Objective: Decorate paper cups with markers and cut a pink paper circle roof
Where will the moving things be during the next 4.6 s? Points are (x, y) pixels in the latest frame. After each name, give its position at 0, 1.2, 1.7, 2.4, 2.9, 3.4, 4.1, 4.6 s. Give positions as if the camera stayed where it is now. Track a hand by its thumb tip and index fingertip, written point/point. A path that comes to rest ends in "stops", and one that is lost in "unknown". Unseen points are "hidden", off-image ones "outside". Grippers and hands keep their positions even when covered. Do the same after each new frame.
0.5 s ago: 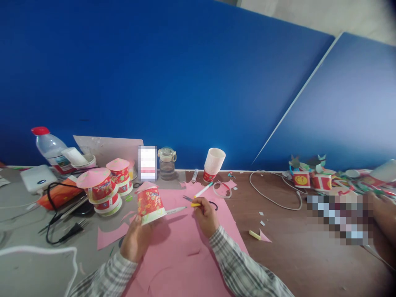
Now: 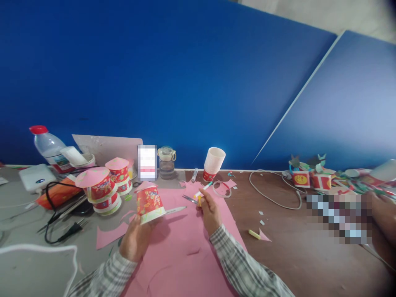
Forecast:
red paper cup with pink cone roof: (149, 203) hidden hidden (167, 216) (173, 220) (170, 219) stops
white marker with orange-yellow tip: (175, 210) (177, 212) (177, 209) (172, 186) stops
orange-yellow marker cap: (199, 200) (185, 210) (187, 208) (183, 188) stops
white marker with yellow end: (205, 188) (205, 188) (205, 188) (205, 188) (205, 194) (204, 201) (161, 250) (137, 231)
teal marker cap: hidden hidden hidden hidden hidden (211, 230) (193, 243) (179, 253)
right hand: (201, 198)/(198, 193) (189, 205)/(191, 207) (190, 203)/(191, 206) (194, 190)/(193, 191) (207, 171)/(205, 169) (208, 211)/(198, 211) (171, 275)/(155, 290) (171, 259)/(167, 267)

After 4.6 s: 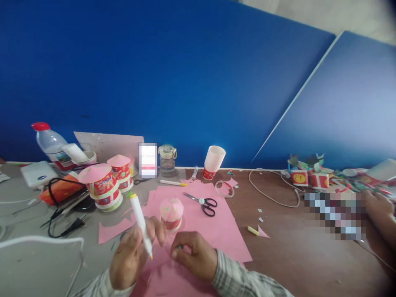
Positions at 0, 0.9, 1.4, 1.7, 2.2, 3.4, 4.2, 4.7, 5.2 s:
white marker with yellow end: (140, 223) (195, 261) (206, 196) (197, 203) (198, 205) (199, 205) (197, 208) (200, 207) (200, 206)
teal marker cap: (180, 247) (189, 229) stops
right hand: (172, 252)/(169, 260) (200, 256)/(190, 262) (210, 198)/(204, 191) (199, 206)/(194, 198) (200, 209)/(194, 200) (200, 209)/(194, 200) (199, 212)/(193, 202) (199, 210)/(193, 201) (196, 209)/(193, 202)

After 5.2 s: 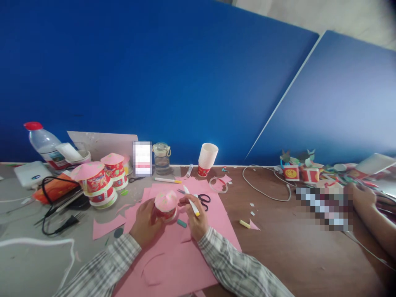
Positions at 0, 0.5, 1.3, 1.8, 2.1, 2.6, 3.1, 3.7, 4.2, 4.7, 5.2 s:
red paper cup with pink cone roof: (166, 205) (165, 208) (169, 208) (166, 210) (168, 209) (168, 210) (168, 210) (165, 206) (164, 204) (161, 202) (159, 200)
white marker with yellow end: (191, 201) (188, 203) (187, 202) (185, 204) (185, 204) (185, 205) (185, 205) (188, 203) (188, 205) (185, 211) (185, 216)
left hand: (164, 216)/(162, 200) (172, 220)/(165, 203) (169, 219)/(168, 202) (172, 223)/(170, 204) (165, 224)/(166, 203) (172, 223)/(169, 203) (172, 223)/(169, 203) (164, 215)/(165, 200) (159, 211)/(158, 195) (168, 222)/(165, 198) (165, 216)/(159, 198)
right hand: (187, 205)/(185, 197) (183, 208)/(181, 199) (180, 213)/(180, 199) (181, 211)/(177, 199) (181, 210)/(177, 199) (182, 210)/(177, 199) (182, 210)/(177, 200) (182, 210)/(181, 199) (181, 214)/(180, 202) (180, 219)/(176, 207) (181, 226)/(177, 214)

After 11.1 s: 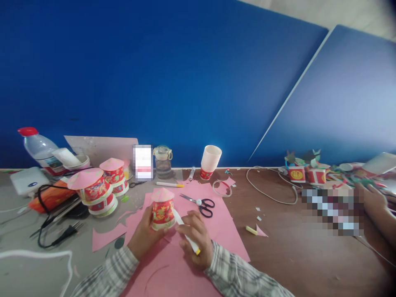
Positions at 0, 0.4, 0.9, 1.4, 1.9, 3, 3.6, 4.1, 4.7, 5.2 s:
right hand: (180, 240)/(175, 229) (181, 240)/(174, 229) (179, 243)/(174, 232) (179, 244)/(173, 233) (180, 247)/(173, 235) (178, 250)/(171, 239) (179, 250)/(172, 239) (180, 247)/(172, 237) stops

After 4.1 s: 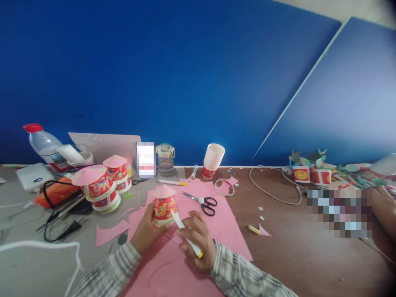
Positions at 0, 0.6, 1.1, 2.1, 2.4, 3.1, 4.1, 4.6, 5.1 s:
white marker with yellow end: (187, 234) (187, 234) (188, 234) (193, 220) (192, 220) (184, 232) (183, 238) (188, 232) (209, 194)
right hand: (183, 244)/(175, 234) (182, 244)/(176, 234) (184, 243)/(177, 234) (188, 230)/(186, 215) (185, 232)/(184, 216) (179, 244)/(174, 228) (178, 250)/(171, 236) (183, 241)/(177, 227) (199, 204)/(202, 189)

